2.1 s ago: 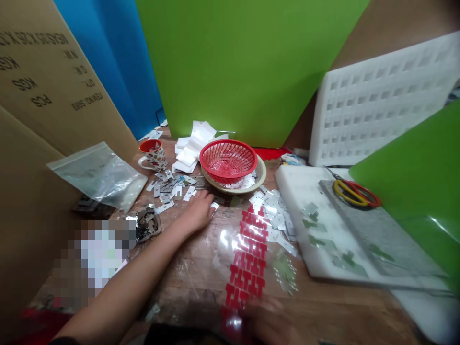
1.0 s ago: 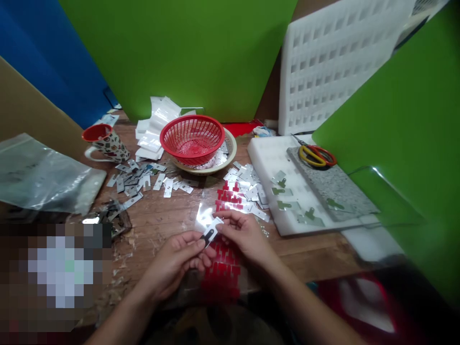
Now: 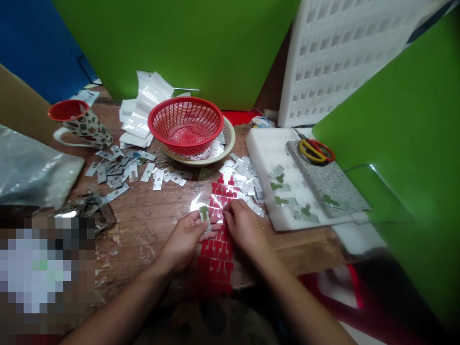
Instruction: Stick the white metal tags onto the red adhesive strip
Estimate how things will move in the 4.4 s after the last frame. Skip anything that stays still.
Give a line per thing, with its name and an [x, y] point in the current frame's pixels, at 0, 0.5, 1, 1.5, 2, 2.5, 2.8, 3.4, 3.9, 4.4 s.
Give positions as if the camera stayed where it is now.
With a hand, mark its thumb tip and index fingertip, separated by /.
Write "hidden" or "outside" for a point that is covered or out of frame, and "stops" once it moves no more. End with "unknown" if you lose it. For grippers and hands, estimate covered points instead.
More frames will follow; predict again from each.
white metal tag: [205, 218] [206, 220] [206, 219] [206, 209] [206, 209] [210, 220] [213, 232] stops
small red adhesive piece: hidden hidden hidden hidden hidden [223, 213] [216, 228] stops
left hand: [214, 221]/[212, 213] [214, 220]/[214, 214] [217, 219]/[214, 215] [213, 210]/[213, 205] [211, 210]/[213, 204] [215, 222]/[218, 215] [221, 236]/[224, 227] stops
right hand: [229, 211]/[227, 212] [228, 211]/[226, 209] [227, 212]/[226, 212] [228, 214]/[225, 214] [226, 213]/[223, 216] [231, 215]/[232, 213] [221, 223]/[221, 223] [221, 226]/[219, 226] stops

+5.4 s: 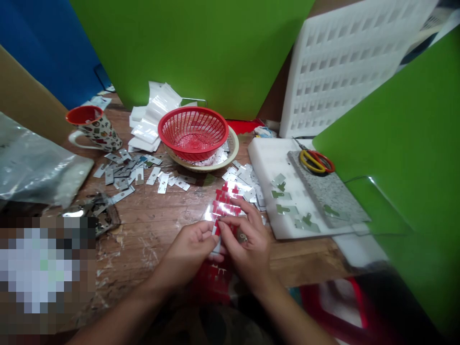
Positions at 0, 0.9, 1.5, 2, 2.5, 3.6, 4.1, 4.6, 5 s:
white metal tag: [216, 239] [215, 237] [200, 224] [197, 143] stops
white metal tag: hidden hidden hidden [161, 176] [195, 213] hidden [181, 264] [133, 267] [133, 274]
clear strip of red adhesive pieces: [219, 246] [219, 246] [219, 246] [219, 246] [219, 246] [219, 246] [206, 236] [190, 236] [189, 242]
left hand: [228, 235]/[230, 231] [223, 235]/[224, 235] [202, 222]/[204, 231] [164, 189]/[165, 178] [196, 217]/[190, 207] [165, 217]/[172, 219] [184, 260]/[182, 270] [132, 254]/[134, 264] [137, 256]/[135, 267]
right hand: [227, 223]/[222, 221] [235, 210]/[225, 200] [195, 215]/[203, 223] [224, 186]/[222, 183] [196, 227]/[199, 223] [124, 270]/[101, 264] [197, 237]/[197, 213] [183, 236]/[182, 218] [184, 247]/[177, 248]

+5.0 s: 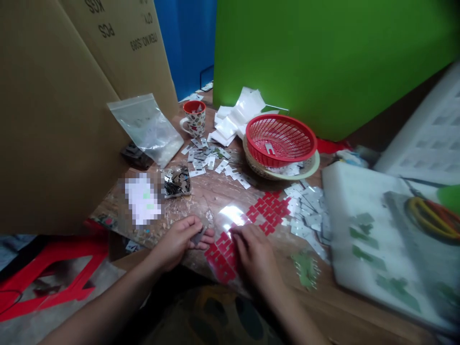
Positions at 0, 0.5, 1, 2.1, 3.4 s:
white metal tag: [199, 234] [212, 230] stops
left hand: [205, 223]/[201, 229] [221, 215]/[216, 223] stops
right hand: [238, 234]/[230, 232] [235, 223]/[233, 225] [234, 223]/[234, 226] [234, 223]/[233, 225] [235, 226]/[234, 228]

